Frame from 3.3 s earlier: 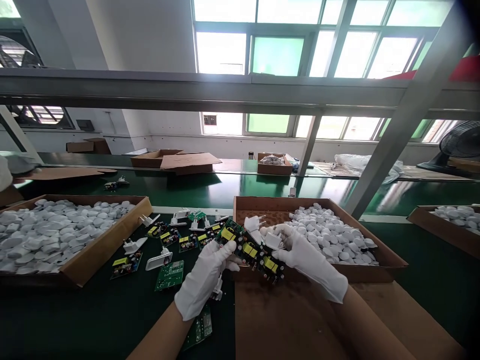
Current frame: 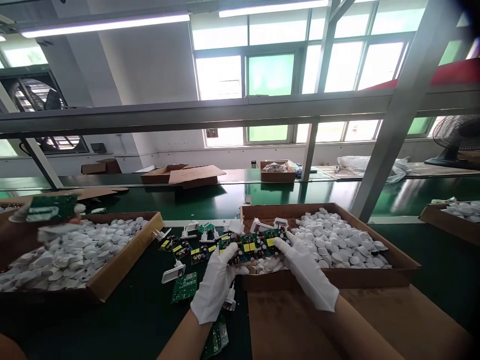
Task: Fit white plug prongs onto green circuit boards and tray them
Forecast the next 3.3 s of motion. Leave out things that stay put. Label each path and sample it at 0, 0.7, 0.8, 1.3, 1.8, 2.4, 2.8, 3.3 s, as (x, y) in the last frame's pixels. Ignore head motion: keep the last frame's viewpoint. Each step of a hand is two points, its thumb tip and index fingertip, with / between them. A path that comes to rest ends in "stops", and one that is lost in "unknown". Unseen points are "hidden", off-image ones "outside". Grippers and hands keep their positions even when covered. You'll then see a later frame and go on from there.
green circuit board with white plug: (229, 245) (216, 279) (199, 322) outside (137, 261) (103, 317) stops
green circuit board with white plug: (251, 247) (245, 269) (235, 302) outside outside outside outside outside
green circuit board with white plug: (271, 243) (273, 261) (267, 289) (236, 348) (242, 343) outside outside outside
left hand: (239, 244)/(236, 237) (229, 264)/(232, 257) (213, 299)/(218, 292) outside/(145, 347) (148, 260)/(138, 253) outside outside outside
right hand: (273, 237)/(273, 228) (278, 255)/(274, 250) (272, 279)/(265, 275) (235, 340)/(234, 319) (241, 328)/(242, 327) outside/(213, 319) outside/(206, 328) outside/(195, 358)

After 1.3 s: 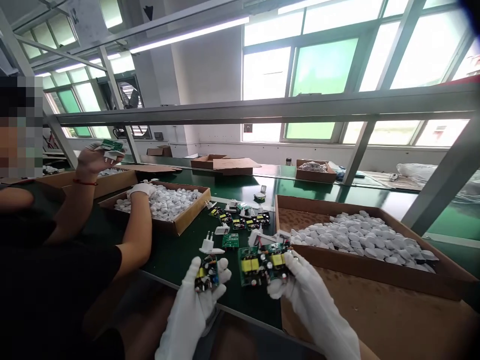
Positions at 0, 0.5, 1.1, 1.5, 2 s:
green circuit board with white plug: (207, 274) (205, 209) (199, 226) stops
green circuit board with white plug: (252, 267) (253, 269) (233, 269) (226, 281) (221, 287)
green circuit board with white plug: (277, 261) (278, 266) (256, 269) (250, 276) (247, 283)
left hand: (201, 261)/(212, 256) (210, 211)/(202, 206) (240, 261)/(241, 267) (236, 278)/(233, 275) (226, 279)/(235, 286)
right hand: (279, 252)/(274, 251) (279, 255)/(277, 260) (256, 261)/(256, 252) (245, 281)/(251, 257) (251, 271)/(246, 265)

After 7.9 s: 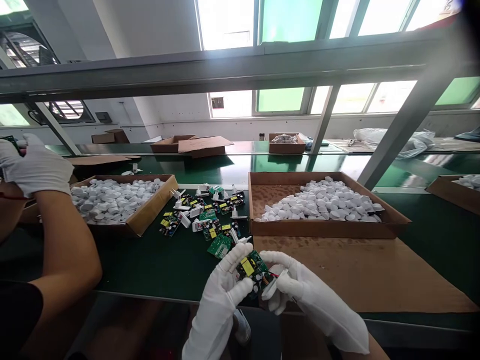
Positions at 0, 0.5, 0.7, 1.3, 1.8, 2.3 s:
green circuit board with white plug: (253, 270) (245, 268) (251, 275) (250, 283) stops
left hand: (254, 277)/(246, 247) (243, 267)/(233, 249) (246, 272)/(238, 254) (246, 286)/(233, 262) (245, 283)/(236, 261) (246, 282)/(238, 262)
right hand: (272, 277)/(259, 258) (286, 276)/(280, 252) (284, 264)/(279, 256) (293, 273)/(292, 268) (293, 271)/(291, 268) (290, 282)/(292, 281)

